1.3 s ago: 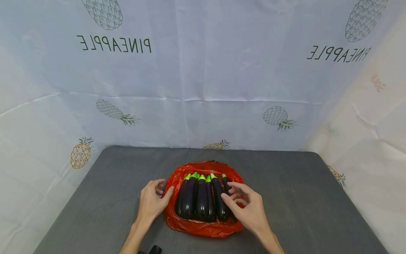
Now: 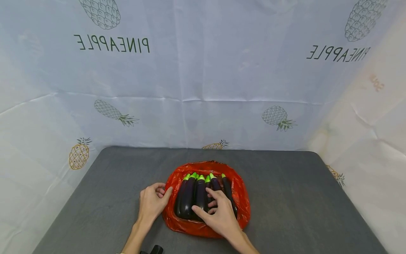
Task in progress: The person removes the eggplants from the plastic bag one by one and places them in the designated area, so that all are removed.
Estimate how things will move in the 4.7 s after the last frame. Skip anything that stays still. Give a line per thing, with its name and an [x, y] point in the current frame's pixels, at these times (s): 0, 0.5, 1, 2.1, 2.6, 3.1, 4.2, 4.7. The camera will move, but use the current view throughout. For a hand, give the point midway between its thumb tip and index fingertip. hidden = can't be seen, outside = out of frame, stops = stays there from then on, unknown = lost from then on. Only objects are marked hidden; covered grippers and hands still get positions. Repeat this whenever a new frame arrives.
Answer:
purple eggplant with green stem: [201, 198] [200, 197] [200, 194] [201, 190] [209, 184] [233, 169] [256, 171] [254, 177]
right hand: [199, 199] [201, 198] [200, 200] [204, 200] [213, 192] [238, 181] [260, 178] [258, 182]

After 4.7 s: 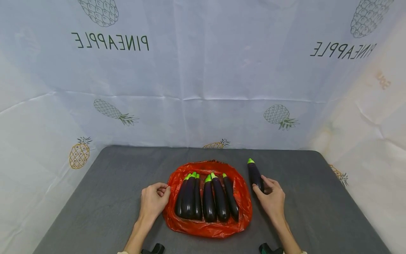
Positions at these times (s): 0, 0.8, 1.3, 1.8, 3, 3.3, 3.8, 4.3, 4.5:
right hand: [260, 182] [259, 183] [260, 183] [260, 182] [231, 182] [221, 185] [206, 190] [192, 196] [189, 196]

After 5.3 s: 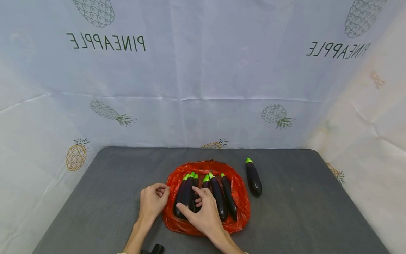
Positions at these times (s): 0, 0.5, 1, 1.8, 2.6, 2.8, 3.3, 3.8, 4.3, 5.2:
purple eggplant with green stem: [187, 195] [187, 194] [186, 193] [196, 184] [215, 174] [220, 172] [232, 168] [244, 165] [260, 167] [266, 172]
right hand: [184, 198] [183, 199] [184, 200] [197, 190] [216, 179] [221, 177] [234, 173] [248, 171] [264, 172] [270, 177]

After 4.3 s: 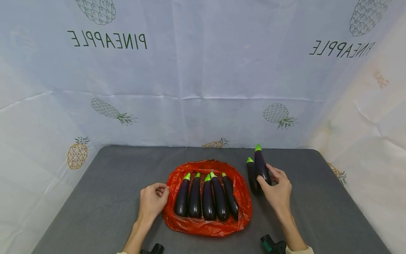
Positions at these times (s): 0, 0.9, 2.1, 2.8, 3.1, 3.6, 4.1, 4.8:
purple eggplant with green stem: [261, 167] [267, 172] [266, 175] stops
right hand: [265, 172] [272, 177] [271, 180] [270, 180] [270, 180] [271, 180] [272, 181] [272, 177]

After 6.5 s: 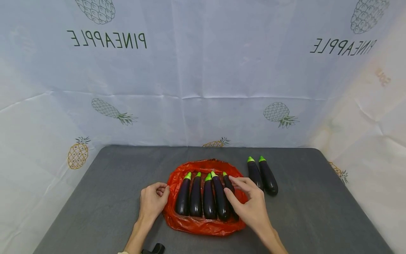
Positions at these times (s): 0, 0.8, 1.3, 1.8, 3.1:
right hand: [227, 186] [227, 193] [230, 193] stops

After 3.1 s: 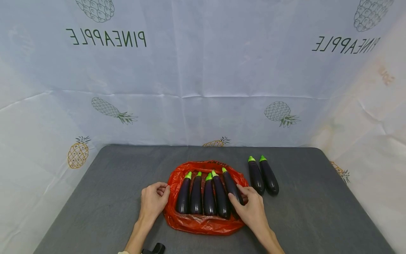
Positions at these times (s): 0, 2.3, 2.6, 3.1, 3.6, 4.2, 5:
slender purple eggplant with green stem: [232, 187] [280, 167] [282, 167] [282, 168] [281, 170] stops
right hand: [233, 192] [284, 171] [287, 172] [287, 172] [286, 173] stops

